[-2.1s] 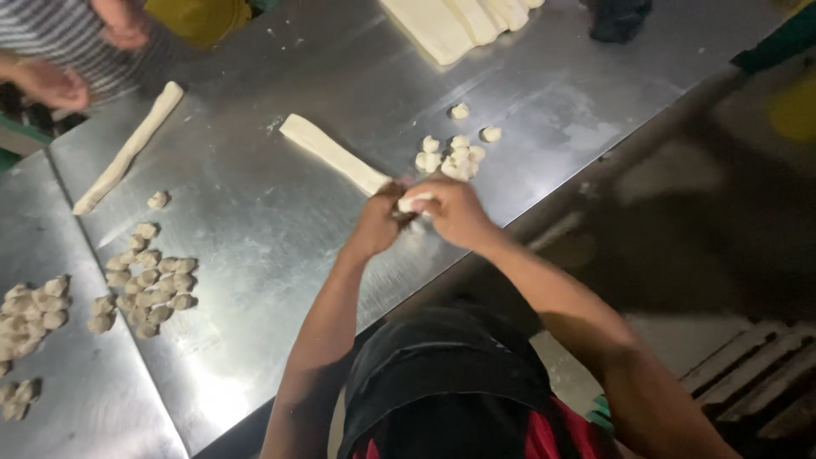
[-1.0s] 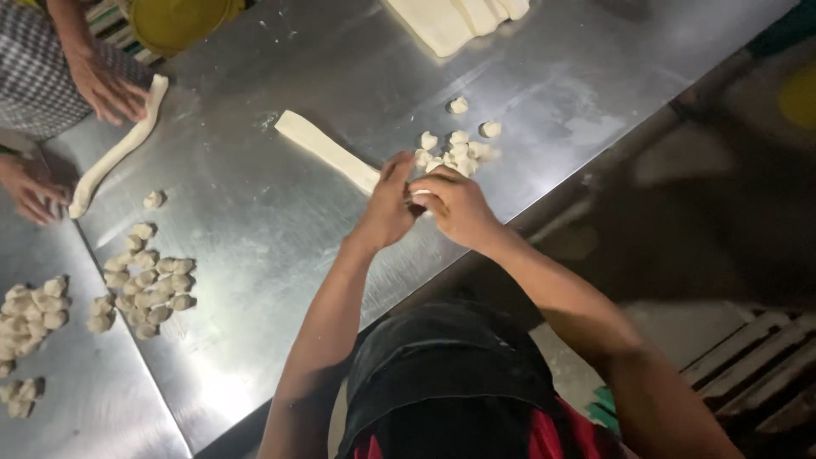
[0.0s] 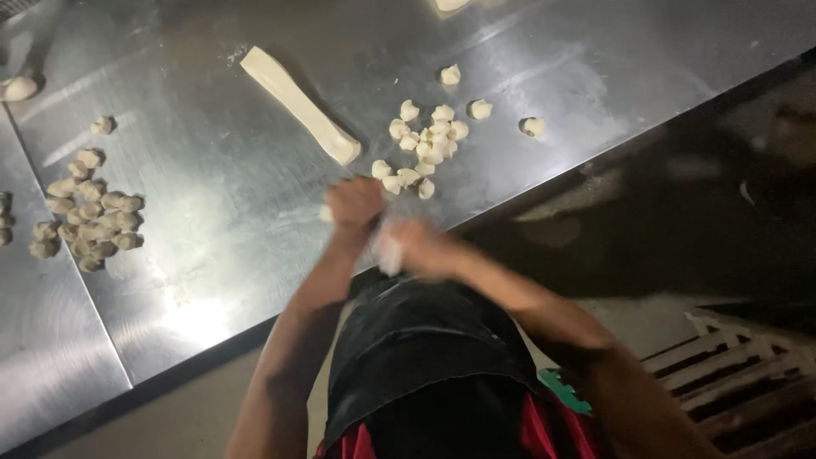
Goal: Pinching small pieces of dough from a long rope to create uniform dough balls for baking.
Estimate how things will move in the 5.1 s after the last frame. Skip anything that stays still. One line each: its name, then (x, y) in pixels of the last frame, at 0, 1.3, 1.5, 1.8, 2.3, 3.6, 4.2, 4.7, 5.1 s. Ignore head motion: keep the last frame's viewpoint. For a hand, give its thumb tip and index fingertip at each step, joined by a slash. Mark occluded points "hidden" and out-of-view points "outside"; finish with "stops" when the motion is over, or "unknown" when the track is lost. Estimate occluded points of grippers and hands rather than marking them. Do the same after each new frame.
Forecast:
short dough rope: (329, 213) (472, 185) (489, 207) (491, 213) (469, 225) hidden (444, 169) (439, 172) (436, 174)
left hand: (384, 197)/(371, 196) (460, 202)/(451, 197) (472, 219)/(468, 206) (485, 214)/(471, 170) (482, 235)/(469, 200) (441, 167)/(440, 172) (445, 184)/(429, 184) (420, 162)/(415, 159) (426, 182)/(419, 132)
right hand: (386, 251)/(387, 251) (495, 177)/(492, 170) (520, 206)/(517, 201) (531, 216)/(530, 211) (486, 218)/(484, 200) (452, 142)/(450, 152) (447, 158)/(454, 161) (439, 224)/(438, 226) (433, 190)/(432, 162)

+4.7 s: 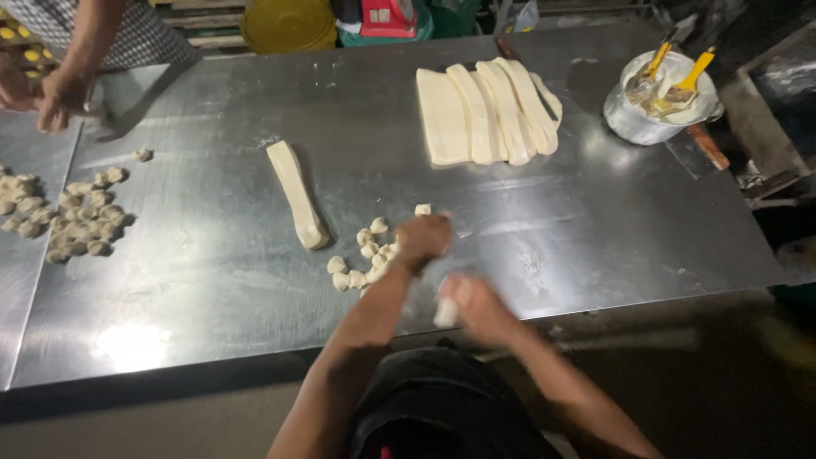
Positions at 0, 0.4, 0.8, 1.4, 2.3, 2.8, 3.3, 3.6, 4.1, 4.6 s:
short dough rope: (466, 240) (462, 240) (477, 251) (468, 256) (456, 263) hidden hidden hidden hidden (479, 236)
small dough ball: hidden hidden hidden hidden (490, 225) (490, 225) (490, 225) (490, 225) (494, 219) (470, 193)
left hand: (446, 235)/(441, 233) (451, 246)/(458, 204) (480, 265)/(473, 267) (468, 275)/(465, 276) (457, 279)/(446, 283) (433, 274)/(431, 275) (367, 237)/(366, 236) (353, 307)/(352, 294) (412, 263)/(402, 242) (476, 247)/(472, 239)
right hand: (454, 283)/(451, 286) (458, 251)/(462, 230) (490, 244)/(488, 236) (483, 249)/(482, 259) (460, 260)/(466, 253) (443, 248)/(448, 258) (391, 289)/(386, 290) (530, 235)/(532, 223) (495, 231)/(491, 221) (493, 227)/(492, 219)

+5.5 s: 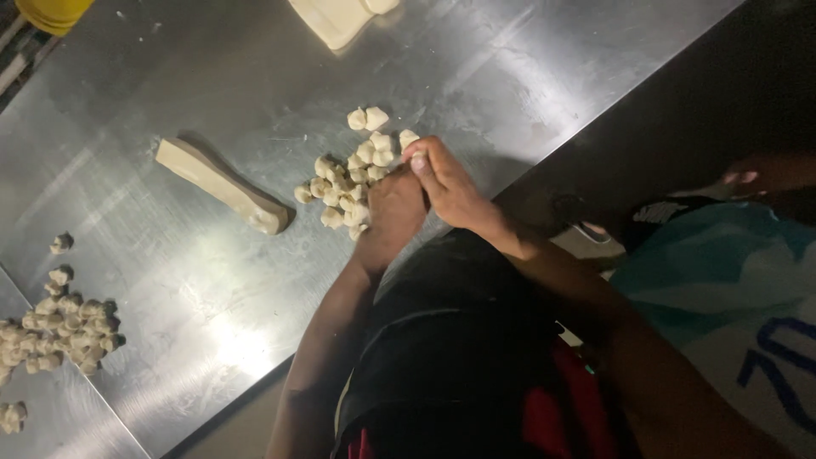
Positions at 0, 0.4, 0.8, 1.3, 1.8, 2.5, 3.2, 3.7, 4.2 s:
long dough strip: (223, 187) (223, 187) (223, 187) (223, 187) (223, 187) (247, 195) (124, 182) (271, 283) (337, 265)
left hand: (429, 177)/(422, 174) (415, 148)/(411, 156) (415, 146)/(411, 157) (358, 187)/(354, 190) (397, 238)/(403, 226) (299, 208)/(259, 226) (139, 204)/(127, 211) (216, 350)/(208, 341) (289, 315)/(263, 302)
right hand: (415, 159)/(409, 153) (416, 122)/(423, 138) (418, 123)/(418, 133) (397, 194)/(389, 191) (418, 237)/(395, 215) (444, 235)/(431, 226) (443, 242)/(430, 235) (401, 271)/(404, 237) (338, 296)/(316, 273)

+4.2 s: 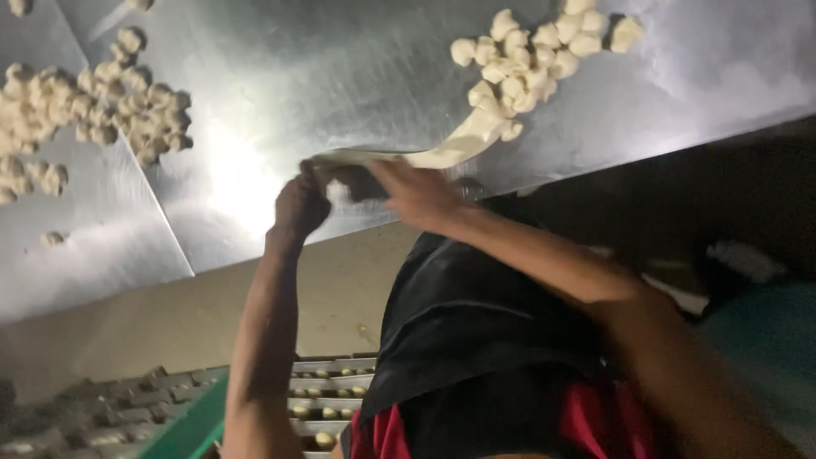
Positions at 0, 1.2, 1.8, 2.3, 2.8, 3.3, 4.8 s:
long dough strip: (395, 159) (314, 164) (319, 141) (328, 119) (332, 148) (331, 149) (249, 160)
pile of dough balls: (525, 64) (517, 9) outside stops
left hand: (325, 190)/(302, 165) outside (427, 133)/(432, 109) (493, 75)/(469, 16) (637, 59)/outside (647, 83)/(652, 4) (398, 90)/(394, 84)
right hand: (391, 197)/(378, 162) (504, 73)/(503, 45) (506, 115)/(495, 91) (574, 105)/(575, 86) (657, 157)/(675, 138) (688, 194)/(680, 206) (393, 59)/(405, 59)

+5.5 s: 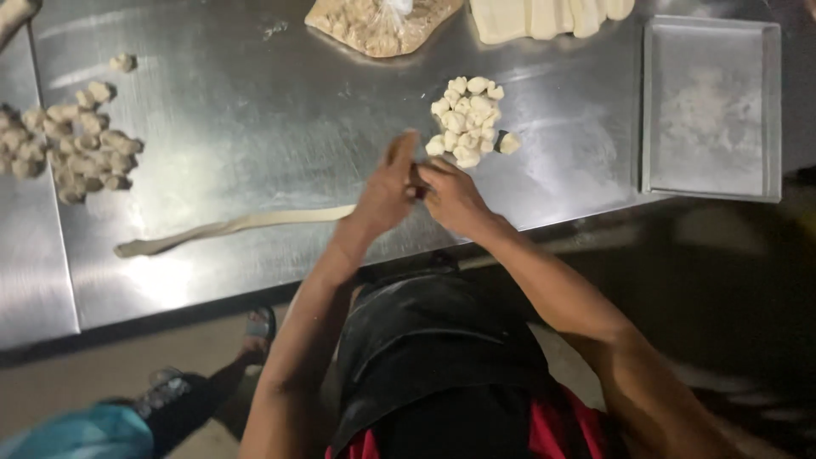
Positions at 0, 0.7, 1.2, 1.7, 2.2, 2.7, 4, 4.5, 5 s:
long dough strip: (272, 218) (302, 225) (280, 227) (279, 223) (273, 224) (265, 229) (269, 223) (268, 217) (272, 223)
left hand: (416, 187)/(405, 139) (477, 184)/(473, 187) (410, 174)/(398, 140) (456, 183)/(454, 181) (440, 168)/(438, 170) (410, 169)/(420, 141) (430, 172)/(427, 170) (384, 161)/(381, 150) (433, 168)/(423, 168)
right hand: (413, 190)/(410, 174) (489, 161)/(488, 163) (433, 202)/(421, 187) (462, 154)/(456, 145) (453, 144)/(445, 156) (425, 174)/(419, 157) (435, 147)/(429, 141) (398, 240)/(405, 239) (441, 149)/(436, 144)

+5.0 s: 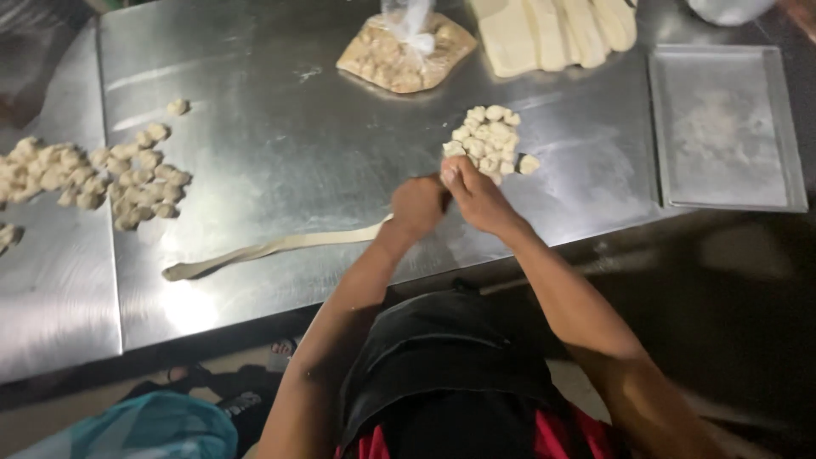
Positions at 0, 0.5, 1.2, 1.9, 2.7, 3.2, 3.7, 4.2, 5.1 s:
long dough strip: (300, 241) (300, 241) (312, 247) (296, 243) (315, 245) (315, 248) (286, 251) (275, 259) (243, 262)
left hand: (448, 187)/(438, 188) (434, 192)/(432, 191) (454, 205)/(446, 201) (402, 188)/(398, 169) (438, 202)/(434, 199) (432, 214)/(429, 207) (412, 223)/(412, 221) (378, 222)/(377, 217) (355, 245)/(352, 245)
right hand: (453, 168)/(449, 163) (450, 184)/(445, 188) (459, 180)/(457, 177) (431, 247)/(431, 246) (454, 194)/(449, 204) (444, 195)/(444, 192) (433, 201)/(434, 202) (367, 284)/(372, 283) (365, 227)/(372, 231)

